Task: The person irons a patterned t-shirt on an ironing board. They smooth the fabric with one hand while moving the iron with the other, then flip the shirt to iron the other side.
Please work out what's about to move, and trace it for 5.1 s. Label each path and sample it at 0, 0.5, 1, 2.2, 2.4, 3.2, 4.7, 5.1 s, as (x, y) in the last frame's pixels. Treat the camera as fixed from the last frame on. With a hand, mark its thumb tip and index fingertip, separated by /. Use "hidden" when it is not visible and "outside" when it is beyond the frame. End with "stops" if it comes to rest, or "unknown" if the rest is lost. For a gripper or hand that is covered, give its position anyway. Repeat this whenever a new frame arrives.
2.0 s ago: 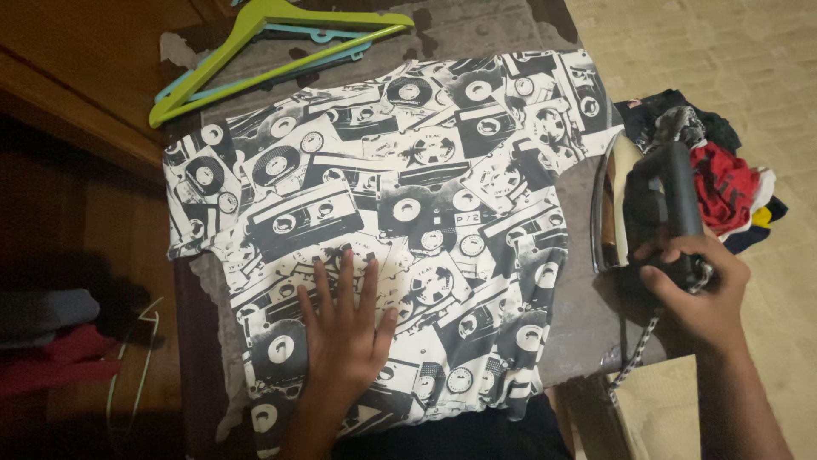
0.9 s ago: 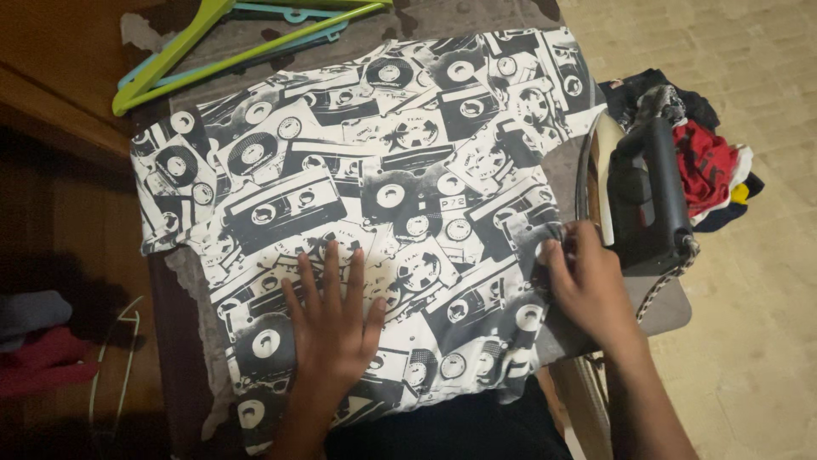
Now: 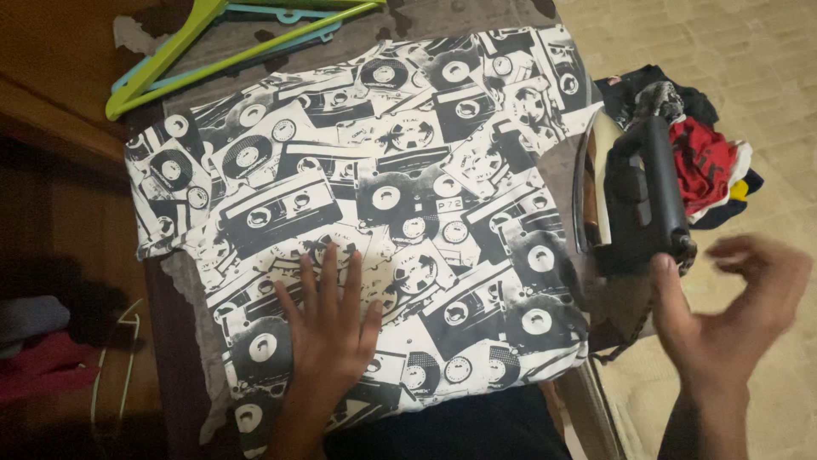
black clothes iron: (636, 198) (644, 202) (656, 246) (541, 287) (558, 269) (536, 218) (628, 220) (639, 219)
left hand: (381, 306)/(350, 254) (426, 286)/(413, 231) (448, 256)/(432, 202) (442, 250)/(429, 197) (443, 251)/(430, 198) (470, 185)/(461, 135) stops
right hand: (659, 262)/(717, 253) (640, 271)/(709, 187) (647, 330)/(681, 321) (560, 362)/(560, 351) (567, 338)/(572, 325) (543, 280)/(551, 264) (642, 281)/(653, 264) (654, 277)/(673, 207)

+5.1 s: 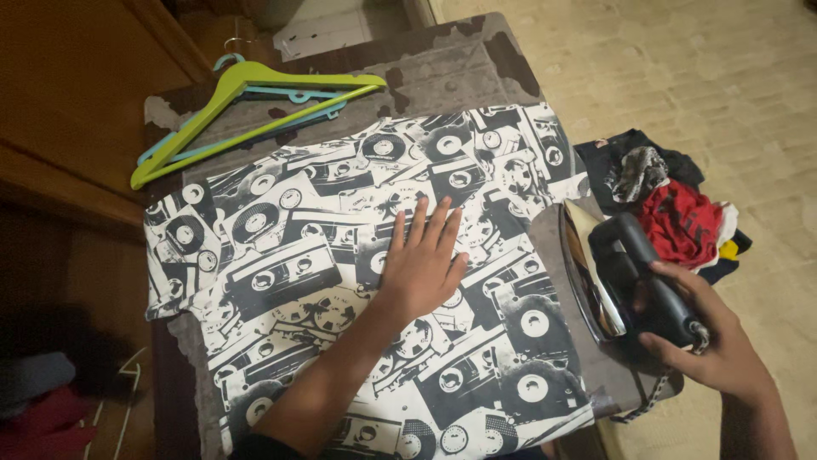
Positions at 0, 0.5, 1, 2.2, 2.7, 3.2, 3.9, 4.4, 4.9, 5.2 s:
black and white cassette-print t-shirt: (380, 285) (380, 285) (380, 285) (375, 307) (350, 323) (309, 339) (301, 323) (296, 319) (350, 283) (377, 303)
left hand: (463, 255)/(453, 210) (375, 252)/(353, 209) (314, 251)/(286, 212) (251, 234)/(237, 217) (280, 258)/(292, 265) (156, 257)/(176, 251) (159, 281)/(170, 249) (182, 284)/(170, 251) (203, 246)/(190, 206) (232, 229)/(214, 212)
right hand: (647, 343)/(655, 273) (527, 315)/(535, 272) (376, 243)/(382, 195) (382, 167)/(386, 164) (308, 273)/(311, 267) (318, 296)/(309, 282) (285, 198)/(256, 189) (342, 166)/(355, 178) (451, 131)/(456, 88) (445, 159)/(444, 140)

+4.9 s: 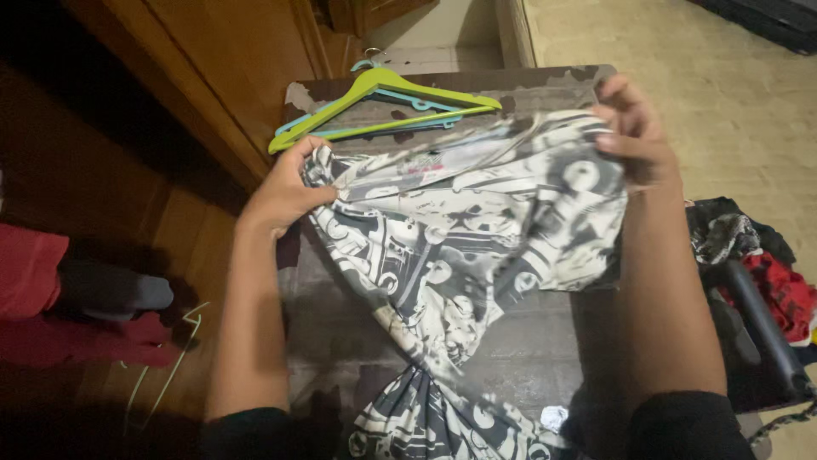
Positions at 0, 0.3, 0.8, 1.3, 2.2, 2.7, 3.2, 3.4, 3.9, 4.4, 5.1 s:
black and white cassette-print t-shirt: (440, 262) (445, 293) (449, 298) (442, 291) (452, 268) (448, 256) (447, 256) (451, 258) (447, 255) (448, 248) (447, 244)
left hand: (334, 196)/(333, 160) (343, 193)/(333, 175) (385, 259)/(390, 241) (234, 199)/(238, 195) (378, 186)/(341, 158) (363, 170)/(326, 133) (268, 217)/(263, 214) (279, 206)/(261, 194) (350, 194)/(308, 167) (354, 206)/(326, 175) (430, 338)/(418, 356)
right hand: (587, 140)/(600, 105) (547, 173)/(549, 157) (568, 203)/(575, 190) (619, 139)/(630, 137) (509, 164)/(524, 135) (505, 141)/(527, 108) (571, 164)/(603, 138) (592, 168)/(636, 152) (592, 154)/(623, 137) (584, 152)/(611, 129) (469, 390)/(478, 377)

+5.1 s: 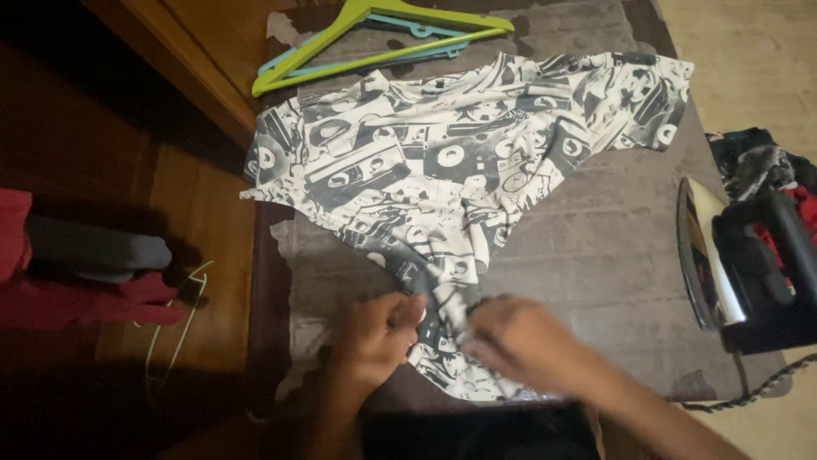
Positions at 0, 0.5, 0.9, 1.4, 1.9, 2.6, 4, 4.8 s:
black and white cassette-print t-shirt: (440, 204) (424, 206) (425, 213) (434, 221) (440, 230) (447, 251) (463, 248) (468, 241)
left hand: (421, 303)/(411, 321) (372, 306)/(384, 283) (362, 317)/(369, 285) (355, 327)/(355, 296) (336, 350)/(347, 334) (310, 405)/(307, 408) (523, 125)/(504, 87) (535, 111)/(523, 74)
right hand: (462, 354)/(472, 341) (464, 312)/(483, 294) (512, 298)/(504, 303) (576, 269)/(522, 267) (625, 300)/(596, 296) (662, 397)/(662, 397) (670, 109)/(679, 72) (720, 100)/(734, 97)

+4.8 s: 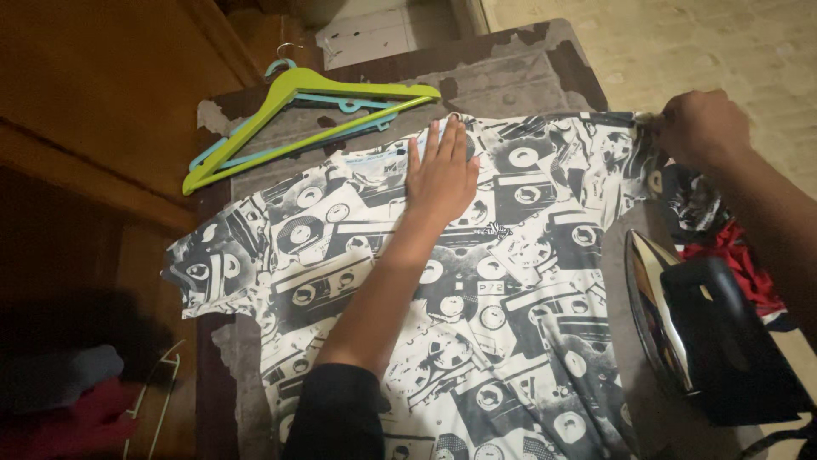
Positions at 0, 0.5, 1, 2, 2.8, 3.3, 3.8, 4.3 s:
left hand: (474, 161)/(457, 125) (449, 159)/(436, 125) (254, 232)/(234, 207) (254, 231)/(225, 203) (383, 455)/(327, 384) (378, 452)/(323, 387) outside/(300, 402) (315, 428)/(258, 387)
right hand: (653, 127)/(667, 122) (613, 141)/(632, 97) (438, 196)/(438, 123) (433, 155)/(458, 107) (511, 302)/(522, 244) (513, 381)/(534, 304) (562, 428)/(586, 361) outside/(608, 402)

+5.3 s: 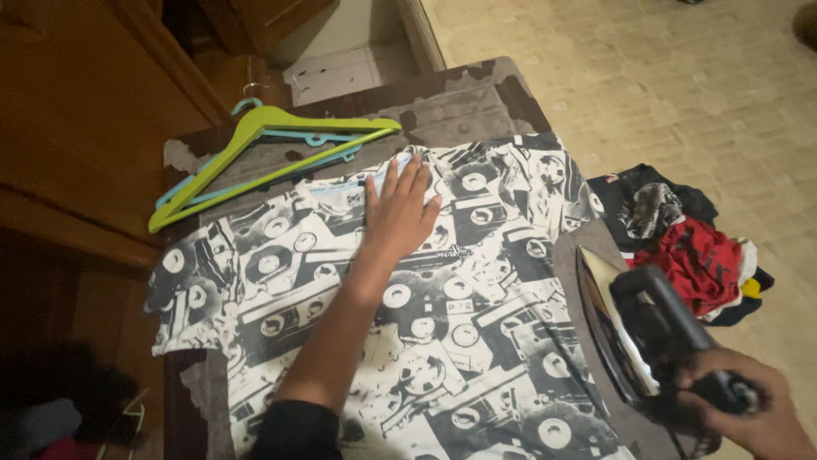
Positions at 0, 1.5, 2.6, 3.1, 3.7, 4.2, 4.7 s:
black clothes iron: (648, 335) (459, 202) (470, 212) (475, 214) (484, 205) (492, 210) (500, 210)
left hand: (437, 200)/(423, 167) (415, 199)/(415, 163) (428, 196)/(430, 163) (436, 201)/(433, 167) (440, 203)/(436, 166) (444, 193)/(438, 163) (458, 192)/(455, 161)
right hand: (684, 403)/(692, 375) (464, 247)/(460, 192) (488, 254)/(489, 231) (492, 252)/(493, 234) (497, 243)/(498, 223) (495, 241)/(498, 221) (513, 249)/(512, 227)

